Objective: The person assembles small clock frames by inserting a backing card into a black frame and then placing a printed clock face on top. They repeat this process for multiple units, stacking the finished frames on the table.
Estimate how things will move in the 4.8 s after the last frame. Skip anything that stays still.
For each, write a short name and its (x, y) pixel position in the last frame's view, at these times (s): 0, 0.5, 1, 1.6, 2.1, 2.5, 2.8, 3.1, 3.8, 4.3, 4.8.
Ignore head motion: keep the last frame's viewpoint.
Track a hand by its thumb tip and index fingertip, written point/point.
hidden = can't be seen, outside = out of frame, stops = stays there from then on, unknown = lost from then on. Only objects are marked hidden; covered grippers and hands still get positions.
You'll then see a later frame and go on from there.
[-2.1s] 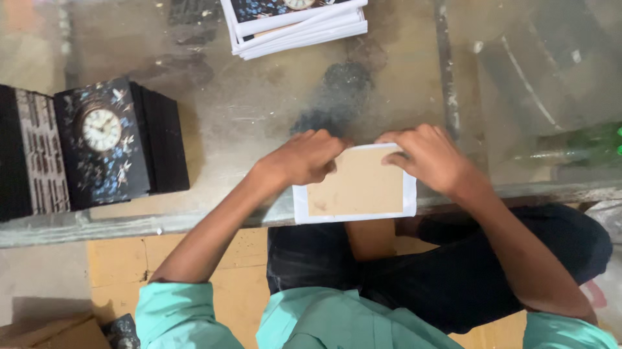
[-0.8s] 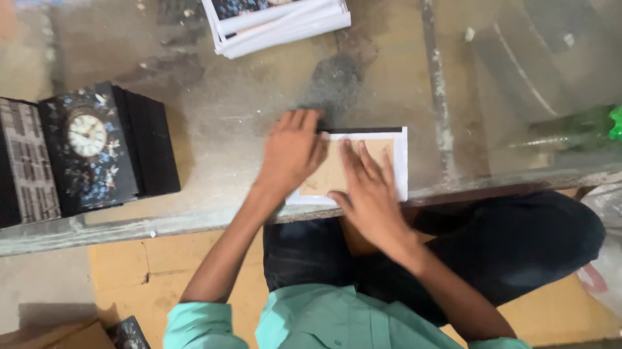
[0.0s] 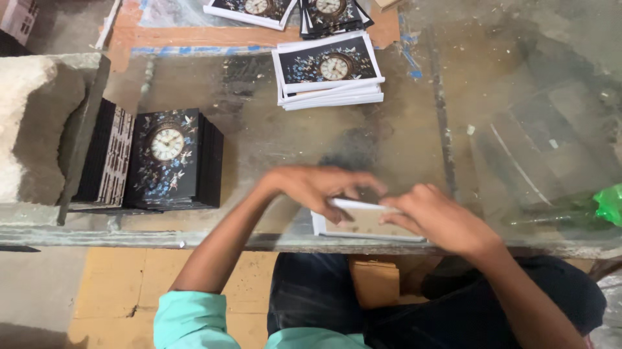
cardboard panel with black and white paper border: (369, 220) (379, 180) (380, 180) (375, 185) (390, 207) (393, 210) (386, 212) (383, 213) (380, 213) (376, 214) (382, 205)
left hand: (336, 224)/(378, 194) (347, 176)/(361, 148) (331, 178)/(343, 156) (371, 159)/(357, 167) (371, 203)/(380, 181) (366, 162)/(377, 174) (363, 155)/(377, 170) (367, 157)/(376, 167) (369, 153)/(373, 181) (375, 156)/(374, 178) (362, 154)/(375, 173)
right hand: (390, 225)/(384, 206) (400, 171)/(392, 154) (382, 193)/(402, 153) (370, 215)/(397, 167) (440, 175)/(420, 166) (438, 170)/(416, 175) (432, 170)/(415, 181) (423, 174)/(412, 181) (417, 180)/(409, 179) (413, 179)/(407, 179) (419, 167)/(413, 167)

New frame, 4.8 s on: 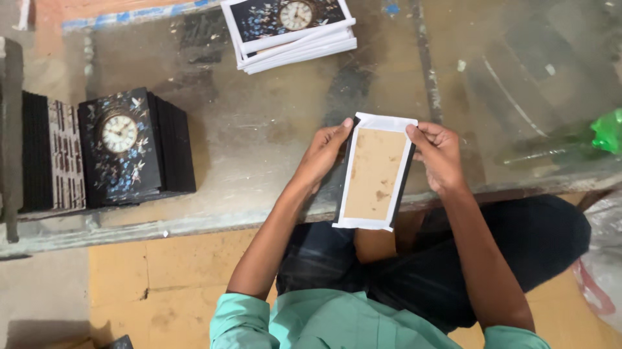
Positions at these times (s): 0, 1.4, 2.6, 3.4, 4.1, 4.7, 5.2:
cardboard panel with black and white paper border: (375, 174) (372, 186) (365, 192) (355, 174) (384, 170) (389, 175) (392, 173)
left hand: (349, 123)/(365, 141) (361, 166)/(371, 132) (393, 105)/(403, 70) (376, 136)/(351, 145) (355, 132)/(370, 137) (358, 129)/(369, 147) (368, 144)/(376, 136)
right hand: (411, 130)/(404, 130) (392, 157)/(401, 141) (368, 187)/(419, 134) (376, 197)/(429, 129) (432, 135)/(416, 141) (422, 137)/(415, 140) (418, 144)/(416, 139)

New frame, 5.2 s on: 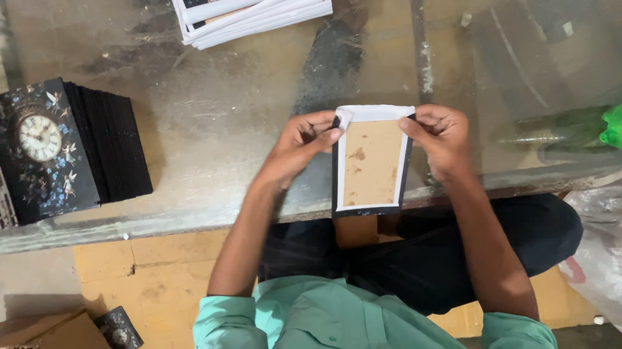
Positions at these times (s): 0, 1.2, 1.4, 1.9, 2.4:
cardboard panel with black and white paper border: (371, 162) (357, 178) (352, 180) stops
left hand: (342, 130)/(352, 118) (342, 163)/(350, 119) (344, 163)/(353, 138) (345, 107)/(357, 100) (382, 120)/(402, 94)
right hand: (403, 124)/(401, 118) (386, 142)/(382, 134) (369, 172)/(371, 125) (362, 169)/(362, 140) (353, 169)/(413, 112)

